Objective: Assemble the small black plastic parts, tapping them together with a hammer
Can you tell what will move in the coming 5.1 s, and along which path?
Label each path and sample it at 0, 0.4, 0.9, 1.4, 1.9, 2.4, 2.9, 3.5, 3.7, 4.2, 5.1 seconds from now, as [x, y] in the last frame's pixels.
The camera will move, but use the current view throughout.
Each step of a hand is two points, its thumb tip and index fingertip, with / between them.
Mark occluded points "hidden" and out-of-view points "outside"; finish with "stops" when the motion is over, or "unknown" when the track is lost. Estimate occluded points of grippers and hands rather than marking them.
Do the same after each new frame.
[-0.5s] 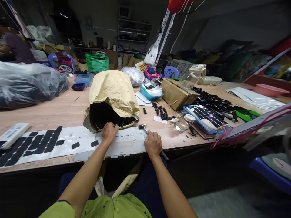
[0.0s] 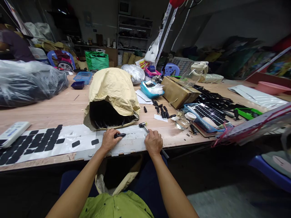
small hammer: [146, 129] [142, 129] [128, 138] [128, 136] [143, 129] [143, 129] [142, 129] [142, 129] [142, 129] [142, 129] [130, 137]
black plastic part: [120, 135] [120, 136] [120, 136] [121, 137] [120, 137] [128, 176] hidden hidden hidden hidden hidden
left hand: [120, 137]/[120, 134] [121, 138]/[121, 136] [121, 139]/[121, 136] [121, 139]/[122, 136] [121, 139]/[121, 136] [128, 181]/[129, 175] unknown
right hand: [149, 134]/[149, 130] [145, 136]/[143, 130] [134, 145]/[129, 137] [134, 143]/[130, 135] [147, 134]/[145, 129] [147, 135]/[145, 129] [147, 135]/[145, 129] [146, 135]/[145, 129] [146, 134]/[145, 129] [146, 134]/[145, 130] [135, 143]/[131, 136]

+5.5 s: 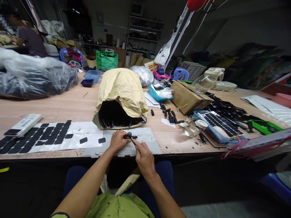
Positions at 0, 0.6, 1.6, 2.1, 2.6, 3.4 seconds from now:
small hammer: [132, 139] [151, 132] [151, 131] [151, 131] [151, 131] [139, 136]
black plastic part: hidden hidden hidden hidden [116, 125] [130, 135]
right hand: [138, 146]/[134, 139] [155, 136]/[154, 132] [154, 136]/[154, 132] [154, 136]/[154, 132] [154, 136]/[154, 132] [144, 141]/[140, 135]

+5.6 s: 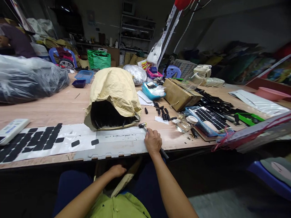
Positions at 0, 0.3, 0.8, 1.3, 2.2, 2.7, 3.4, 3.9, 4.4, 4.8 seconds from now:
small hammer: [145, 129] [145, 129] [145, 129] [145, 129] [131, 136] [130, 136] [144, 130] stops
black plastic part: hidden hidden hidden [122, 133] [122, 134] [123, 135] [129, 146] hidden hidden hidden
left hand: [130, 174]/[130, 172] [136, 143]/[135, 146] [124, 122]/[122, 124] [122, 135]/[122, 133] [123, 136]/[124, 133] [123, 136]/[123, 134] [129, 151]/[130, 147] [121, 171]/[122, 172] [119, 130]/[118, 130] [117, 127]/[116, 125]
right hand: [148, 133]/[148, 129] [148, 133]/[148, 129] [148, 133]/[148, 129] [148, 133]/[148, 129] [136, 140]/[132, 135] [135, 139]/[131, 134] [147, 134]/[147, 130] stops

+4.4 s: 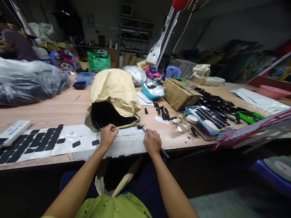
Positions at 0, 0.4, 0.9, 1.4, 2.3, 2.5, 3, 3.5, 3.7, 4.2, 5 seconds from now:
small hammer: [144, 130] [144, 130] [144, 130] [133, 133] [137, 130] [145, 130] stops
black plastic part: hidden [115, 124] [122, 133] [123, 134] [124, 135] [124, 135] [134, 170] hidden hidden hidden hidden
left hand: [119, 130]/[118, 130] [117, 127]/[116, 125] [123, 137]/[122, 133] [123, 136]/[123, 134] [122, 137]/[123, 135] [120, 138]/[124, 134] [130, 171]/[132, 169] [127, 167]/[128, 166] [130, 171]/[130, 171] [100, 124]/[97, 126] [124, 136]/[123, 134]
right hand: [147, 134]/[147, 130] [147, 134]/[147, 130] [147, 134]/[147, 130] [138, 137]/[134, 133] [141, 135]/[139, 131] [148, 134]/[147, 130] stops

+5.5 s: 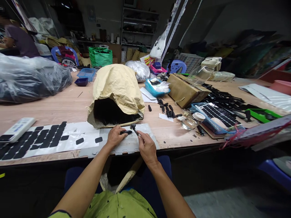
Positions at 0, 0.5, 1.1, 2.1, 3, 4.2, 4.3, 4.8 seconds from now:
small hammer: [136, 132] [131, 131] [150, 126] [149, 125] [149, 125] [130, 130] [130, 128] [139, 126]
black plastic part: hidden hidden hidden hidden [113, 120] [123, 130] stops
left hand: [126, 134]/[127, 131] [127, 134]/[127, 132] [126, 134]/[127, 132] [131, 168]/[131, 165] [113, 122]/[111, 120] [124, 132]/[124, 130] stops
right hand: [140, 136]/[136, 131] [136, 136]/[132, 130] [153, 130]/[152, 127] [152, 129]/[152, 126] [152, 129]/[152, 126] [135, 134]/[131, 129] [134, 133]/[130, 128] [142, 130]/[140, 126]

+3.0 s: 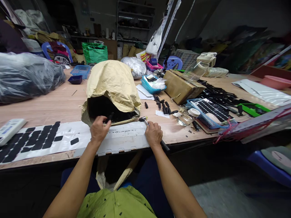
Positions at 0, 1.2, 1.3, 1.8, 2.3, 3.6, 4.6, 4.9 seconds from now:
small hammer: [146, 122] [126, 128] [126, 127] [135, 124] [143, 123] stops
black plastic part: [110, 118] [120, 128] [120, 128] [122, 128] [121, 129] hidden hidden hidden
black plastic part: hidden hidden hidden hidden hidden hidden [112, 119] [121, 129]
left hand: [109, 120]/[107, 119] [120, 130]/[121, 128] [121, 130]/[121, 128] [121, 130]/[120, 128] [122, 132]/[121, 130] [127, 164]/[127, 167] [112, 122]/[110, 121] [121, 131]/[121, 129]
right hand: [149, 126]/[149, 123] [132, 132]/[128, 127] [131, 131]/[127, 126] [139, 127]/[137, 124] [146, 127]/[146, 123] stops

